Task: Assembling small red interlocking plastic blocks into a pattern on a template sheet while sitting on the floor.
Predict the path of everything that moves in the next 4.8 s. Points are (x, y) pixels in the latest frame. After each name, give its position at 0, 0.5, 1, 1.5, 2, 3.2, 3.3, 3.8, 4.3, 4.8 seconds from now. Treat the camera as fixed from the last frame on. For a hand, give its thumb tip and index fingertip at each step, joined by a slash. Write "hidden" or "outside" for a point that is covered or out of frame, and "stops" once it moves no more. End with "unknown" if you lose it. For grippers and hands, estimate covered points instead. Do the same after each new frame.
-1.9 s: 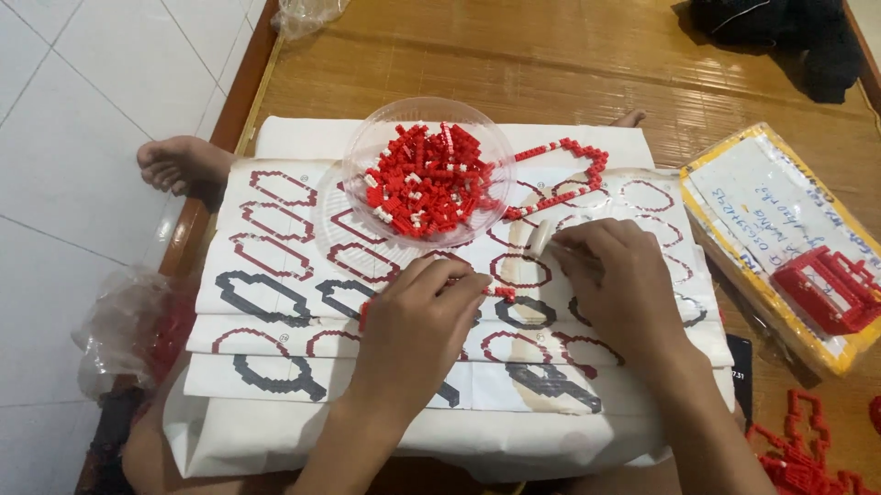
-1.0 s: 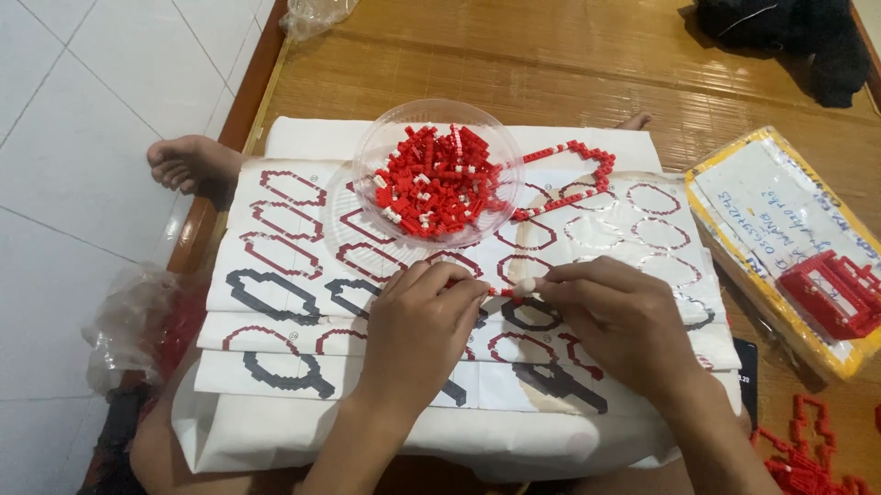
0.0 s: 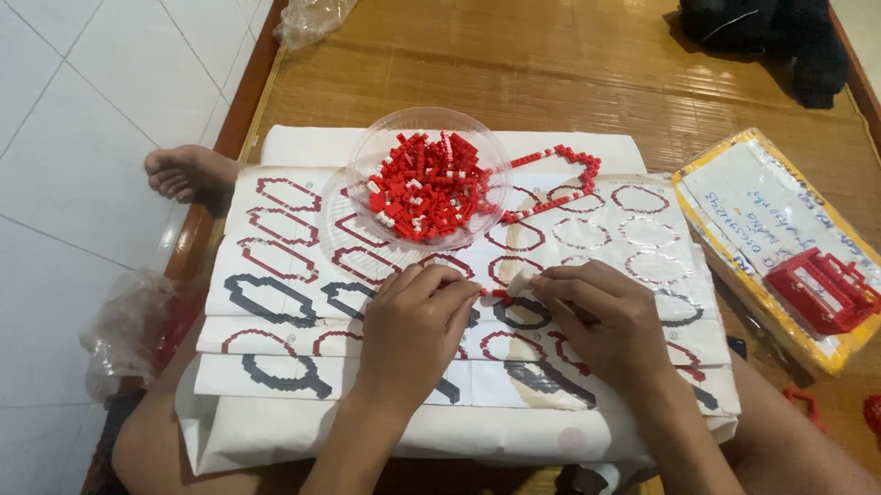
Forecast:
small white mallet: (523, 283) (523, 283) (530, 285) (524, 290) (523, 290) (556, 265) stops
left hand: (473, 298)/(477, 283) (472, 295)/(478, 280) (462, 292)/(471, 292) (465, 292)/(474, 290) (462, 294)/(472, 292) (400, 189)/(405, 178) (400, 191)/(407, 181) (406, 188)/(399, 201) (411, 183)/(406, 192) (377, 191)/(419, 168)
right hand: (543, 288)/(531, 283) (543, 292)/(531, 282) (545, 295)/(540, 288) (548, 295)/(525, 292) (546, 294)/(534, 290) (530, 207)/(532, 194) (511, 179)/(511, 179) (460, 209)/(437, 216) (458, 187)/(441, 195) (471, 203)/(460, 226)

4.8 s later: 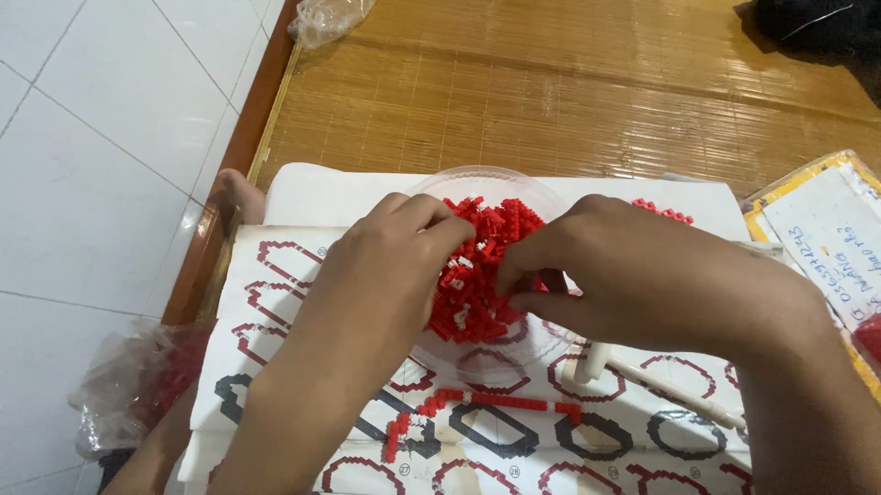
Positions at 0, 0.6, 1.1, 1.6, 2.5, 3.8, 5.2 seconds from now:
clear plastic bowl of red and white blocks: (485, 267) (487, 291) stops
left hand: (411, 267)/(464, 238) (420, 278)/(447, 270) (437, 240)/(454, 222) (417, 198)/(419, 179) (427, 215)/(432, 208) (441, 261)/(462, 243) (459, 265)/(462, 219)
right hand: (536, 299)/(518, 323) (532, 240)/(518, 235) (531, 276)/(494, 280) (467, 294)/(431, 266) (496, 255)/(482, 254) (529, 236)/(543, 257) (538, 241)/(524, 216)

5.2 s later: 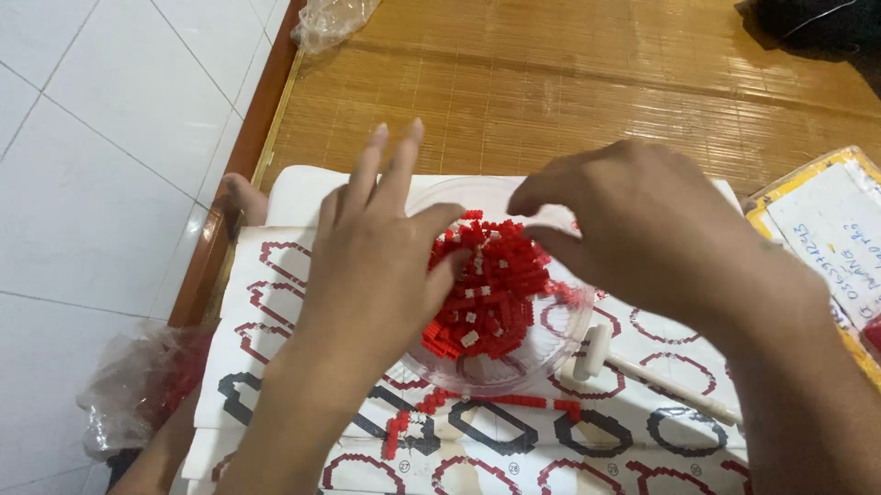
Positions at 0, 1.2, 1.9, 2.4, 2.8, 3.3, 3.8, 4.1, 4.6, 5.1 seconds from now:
left hand: (456, 261)/(458, 216) (463, 210)/(448, 205) (411, 228)/(457, 210) (469, 337)/(436, 321) (467, 253)/(453, 254) (454, 240)/(444, 251) (440, 290)/(441, 290) (446, 266)/(446, 274) (446, 260)/(445, 262) (449, 250)/(450, 255)
right hand: (533, 236)/(519, 212) (558, 256)/(551, 279) (505, 314)/(485, 296) (520, 237)/(501, 244) (518, 228)/(505, 195) (513, 294)/(506, 311) (495, 304)/(468, 319) (513, 308)/(486, 332) (514, 303)/(492, 311) (508, 313)/(500, 339)

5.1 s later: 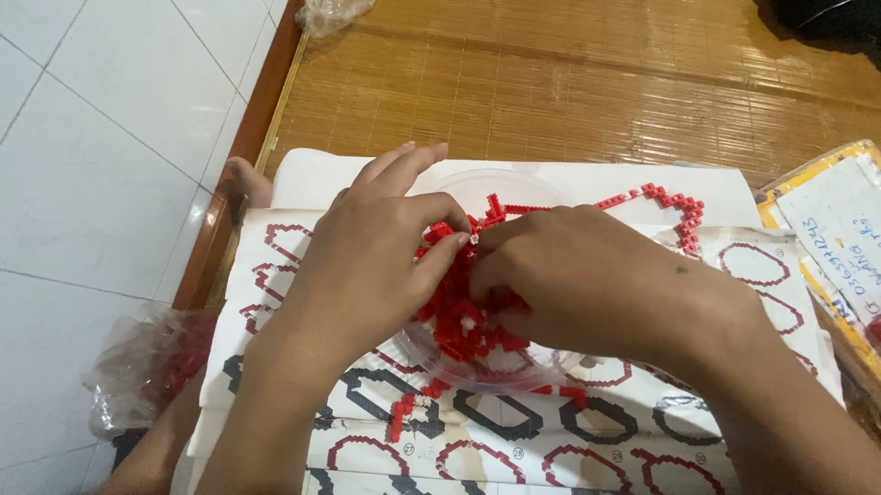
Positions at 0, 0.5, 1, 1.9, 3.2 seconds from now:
left hand: (458, 235)/(459, 241) (457, 330)/(462, 307) (444, 301)/(445, 307) (448, 342)/(455, 337) (405, 309)/(400, 306)
right hand: (517, 300)/(508, 326) (537, 330)/(494, 329) (531, 286)/(532, 316) (523, 314)/(510, 330) (497, 303)/(490, 326)

